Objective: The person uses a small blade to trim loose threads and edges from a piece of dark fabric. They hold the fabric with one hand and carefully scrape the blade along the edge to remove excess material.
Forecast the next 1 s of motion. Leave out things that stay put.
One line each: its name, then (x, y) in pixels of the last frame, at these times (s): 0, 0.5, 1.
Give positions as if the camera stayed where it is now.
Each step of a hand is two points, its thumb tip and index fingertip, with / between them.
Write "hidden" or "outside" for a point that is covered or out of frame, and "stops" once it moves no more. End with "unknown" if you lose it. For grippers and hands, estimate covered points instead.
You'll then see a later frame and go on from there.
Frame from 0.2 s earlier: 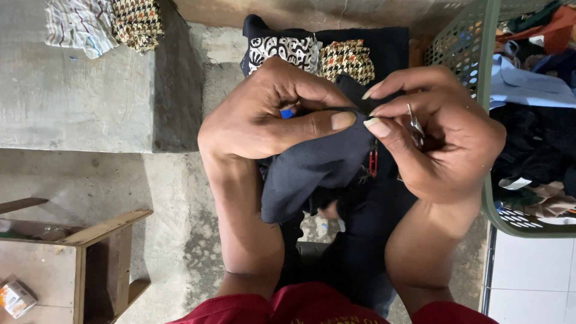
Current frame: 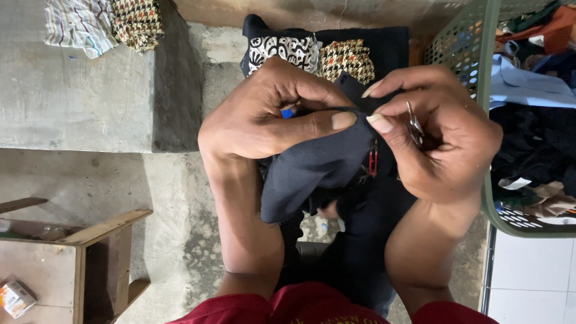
small metal blade: (415, 126) (421, 134) (466, 87)
left hand: (352, 122)/(354, 128) (350, 108)/(352, 122) (348, 105)/(343, 122)
right hand: (375, 112)/(384, 112) (378, 116)/(383, 118) (431, 71)/(435, 78)

